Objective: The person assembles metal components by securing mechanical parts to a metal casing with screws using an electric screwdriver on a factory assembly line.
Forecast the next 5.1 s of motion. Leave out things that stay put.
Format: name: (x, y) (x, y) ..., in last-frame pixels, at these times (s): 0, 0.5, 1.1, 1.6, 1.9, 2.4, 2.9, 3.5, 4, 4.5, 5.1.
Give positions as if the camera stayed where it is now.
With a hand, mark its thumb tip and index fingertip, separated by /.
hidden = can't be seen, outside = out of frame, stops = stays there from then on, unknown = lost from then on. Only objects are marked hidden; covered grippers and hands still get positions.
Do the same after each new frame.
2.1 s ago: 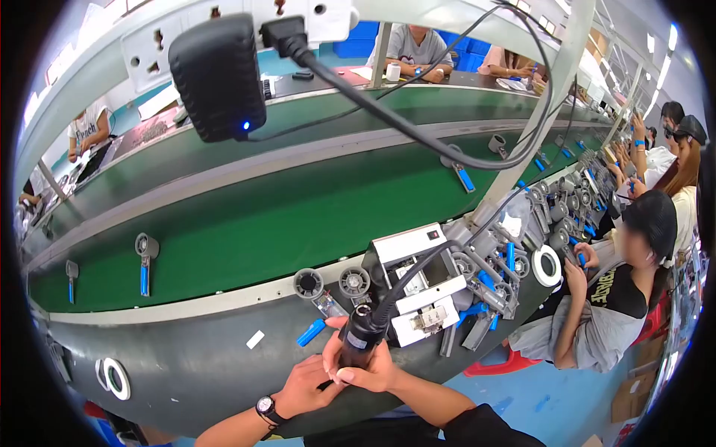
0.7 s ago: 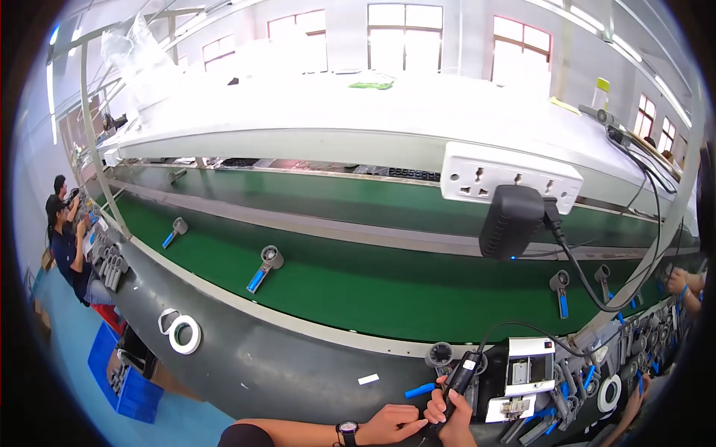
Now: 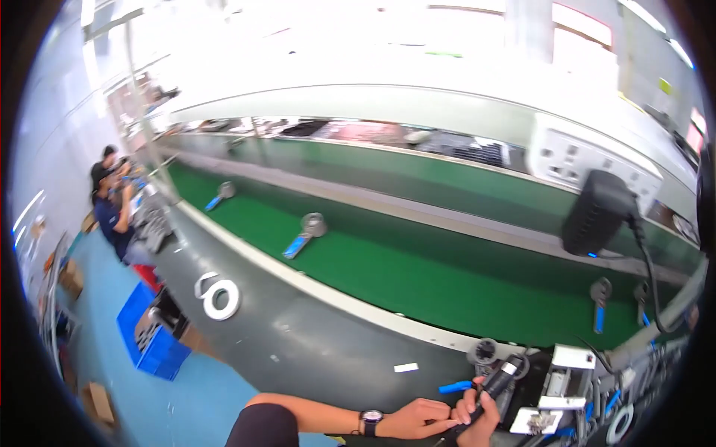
black electric screwdriver: (490, 391) (479, 387) (474, 392) (486, 401) (497, 399) (504, 403) (548, 422) (529, 427) (508, 423) (499, 423) (488, 436)
gray fan casing with seated blue battery: (601, 302) (601, 302) (601, 302) (601, 302) (574, 289) (540, 278) (446, 365) (449, 387) (451, 392) (450, 392) (449, 401)
left hand: (453, 424)/(439, 424) (444, 419)/(436, 421) (500, 317)/(495, 321) (566, 306)/(552, 303) (563, 301)/(550, 304) (509, 283)/(509, 276) (432, 392)/(435, 371) (435, 402)/(444, 403) (436, 418)/(446, 407) (438, 418)/(446, 410) (437, 427)/(445, 417)
right hand: (489, 394)/(479, 381) (470, 393)/(463, 378) (458, 401)/(455, 382) (464, 412)/(467, 389) (474, 411)/(477, 386) (483, 415)/(487, 389) (550, 433)/(564, 402) (525, 441)/(552, 410) (486, 435)/(515, 408) (473, 440)/(506, 409) (454, 443)/(484, 423)

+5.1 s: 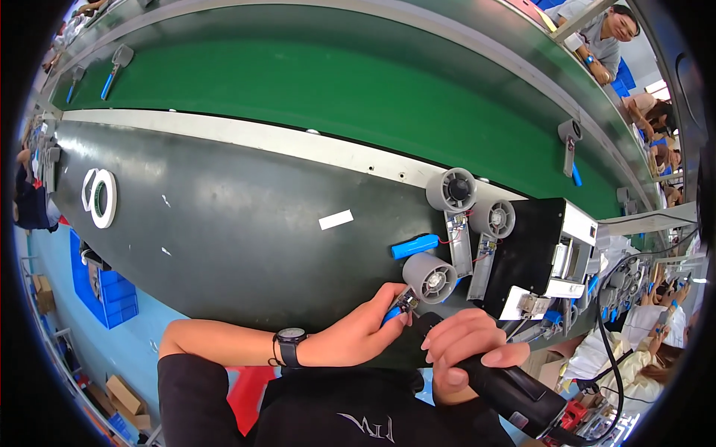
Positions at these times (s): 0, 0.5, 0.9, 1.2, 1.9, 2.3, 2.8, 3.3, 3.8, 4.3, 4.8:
black electric screwdriver: (498, 380) (494, 385) (494, 380) (490, 380) (545, 368) (542, 357) (531, 354) (516, 341) (524, 350) (572, 379) (586, 375)
gray fan casing with seated blue battery: (420, 288) (417, 288) (418, 288) (416, 286) (422, 288) (482, 157) (534, 108) (493, 104) stops
gray fan casing with dangling blue battery: (571, 145) (571, 145) (571, 145) (571, 145) (571, 145) (571, 145) (571, 145) (462, 95) (443, 79) (402, 182) (384, 292)
left hand: (405, 323)/(413, 301) (408, 321)/(413, 298) (408, 322)/(413, 297) (405, 320)/(410, 293) (412, 325)/(409, 297) (393, 176)/(383, 148) (447, 96)/(432, 78) (503, 105)/(485, 98) (527, 100)/(524, 94) (475, 232)/(489, 206) (427, 318)/(441, 305)
right hand: (447, 389)/(489, 352) (454, 386)/(498, 354) (453, 384)/(499, 352) (443, 368)/(486, 350) (543, 380)/(567, 352) (515, 358)/(537, 333) (493, 348)/(524, 327) (473, 330)/(510, 310) (489, 348)/(517, 324) (564, 390)/(576, 364) (573, 376)/(594, 358)

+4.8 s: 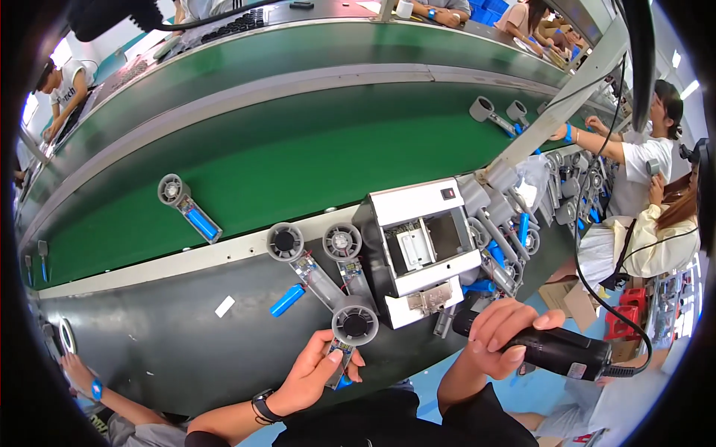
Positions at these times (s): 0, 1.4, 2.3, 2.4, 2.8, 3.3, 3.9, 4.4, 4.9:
black electric screwdriver: (537, 344) (526, 330) (433, 414) (431, 414) (412, 421) (408, 425) (493, 403) (492, 373) (493, 363)
gray fan casing with dangling blue battery: (350, 337) (351, 333) (354, 331) (354, 332) (352, 335) (347, 338) (283, 296) (231, 160) (217, 159)
left hand: (337, 355)/(348, 338) (343, 353)/(351, 335) (350, 356)/(355, 336) (350, 356)/(355, 337) (348, 360)/(353, 346) (346, 361)/(347, 346) (308, 320)/(289, 296) (239, 176)/(233, 171) (215, 156)/(199, 154)
right hand: (514, 355)/(541, 318) (495, 350)/(520, 300) (388, 416)/(424, 394) (385, 416)/(420, 393) (379, 431)/(414, 415) (377, 432)/(414, 417) (472, 419)/(514, 386) (459, 383)/(480, 351) (464, 369)/(482, 342)

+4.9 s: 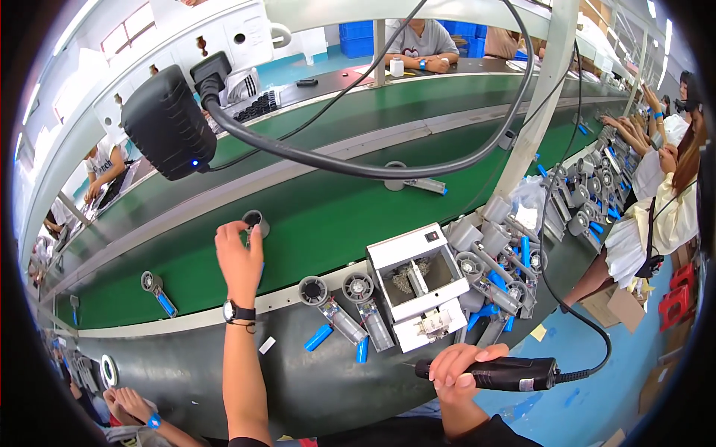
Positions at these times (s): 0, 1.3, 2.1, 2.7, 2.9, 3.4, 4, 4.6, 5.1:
black electric screwdriver: (494, 373) (514, 369) (512, 353) (491, 288) (494, 303) (491, 396) (440, 401) stops
gray fan casing with dangling blue battery: (254, 231) (141, 370) stops
gray fan casing with dangling blue battery: (408, 178) (300, 206) (319, 279) (352, 302) (355, 304) (363, 315) (368, 320) stops
left hand: (252, 229)/(238, 228) (294, 230)/(283, 208) (317, 319)/(321, 289) (350, 334)/(360, 313) (355, 338)/(366, 318) (363, 345)/(370, 326) (374, 353)/(377, 331) stops
right hand: (464, 379)/(483, 355) (496, 369)/(511, 348) (483, 359)/(507, 331) (432, 308)/(449, 280) (442, 318)/(461, 289) (494, 415)/(524, 384) (421, 424)/(467, 394) (417, 422)/(464, 390) (413, 414)/(447, 387)

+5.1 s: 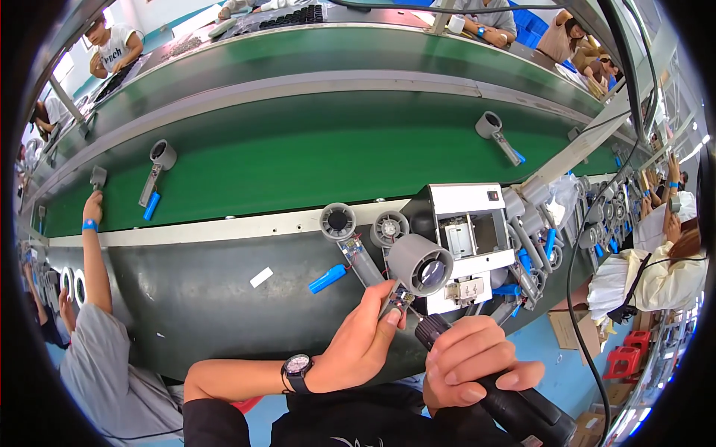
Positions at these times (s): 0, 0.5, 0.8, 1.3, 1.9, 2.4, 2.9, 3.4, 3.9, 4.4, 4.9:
black electric screwdriver: (498, 389) (489, 394) (539, 382) (555, 349) (564, 342) (557, 339) (533, 261) (567, 311) (561, 327) (558, 328) (566, 355)
gray fan casing with dangling blue battery: (413, 277) (412, 278) (405, 251) (321, 130) (317, 138) (179, 164) stops
gray fan casing with dangling blue battery: (494, 134) (494, 134) (494, 134) (494, 134) (494, 134) (494, 134) (494, 134) (494, 134) (445, 129) (521, 92) (534, 210)
left hand: (396, 317)/(401, 289) (395, 315)/(400, 290) (393, 293)/(390, 262) (321, 150)/(315, 147) (312, 163)/(293, 156) (303, 158)/(296, 158) (347, 190)/(338, 190) (424, 152)/(409, 161) (422, 133)/(420, 141) (363, 138)/(364, 123) (373, 252)/(388, 239)
right hand: (472, 403)/(509, 373) (453, 405)/(495, 376) (537, 410)/(571, 374) (553, 344)/(565, 325) (554, 343)/(568, 316) (527, 346)/(547, 309) (475, 280)/(494, 240) (541, 325)/(544, 286) (548, 337)/(549, 305) (543, 340)/(545, 306) (573, 374)/(585, 335)

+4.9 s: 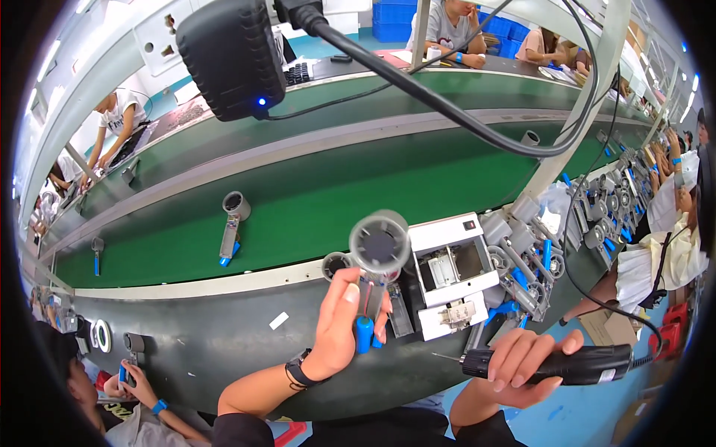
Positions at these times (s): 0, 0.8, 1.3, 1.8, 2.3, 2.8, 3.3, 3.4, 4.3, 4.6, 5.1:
black electric screwdriver: (548, 364) (502, 401) (497, 401) (485, 403) (488, 403) (552, 347) (537, 342) (534, 332) (550, 327) (553, 343) (547, 349)
gray fan casing with dangling blue battery: (376, 263) (426, 300) (427, 303) (423, 303) (423, 306) (286, 197) (297, 199) (295, 199) (280, 214) stops
left hand: (358, 290)/(371, 278) (408, 336)/(403, 321) (410, 339)/(404, 323) (407, 338)/(401, 324) (408, 336)/(403, 325) (298, 219)/(292, 210) (296, 216)/(288, 211) (294, 216)/(285, 209) (418, 344)/(413, 327) (430, 357)/(431, 343) (425, 352)/(430, 346)
right hand: (556, 382)/(568, 342) (493, 443)/(543, 400) (484, 440)/(538, 399) (466, 440)/(513, 408) (469, 430)/(515, 399) (542, 348)/(561, 322) (493, 331)/(520, 310) (481, 324)/(512, 302) (533, 338)/(544, 302) (565, 353)/(572, 322) (555, 362)/(562, 326)

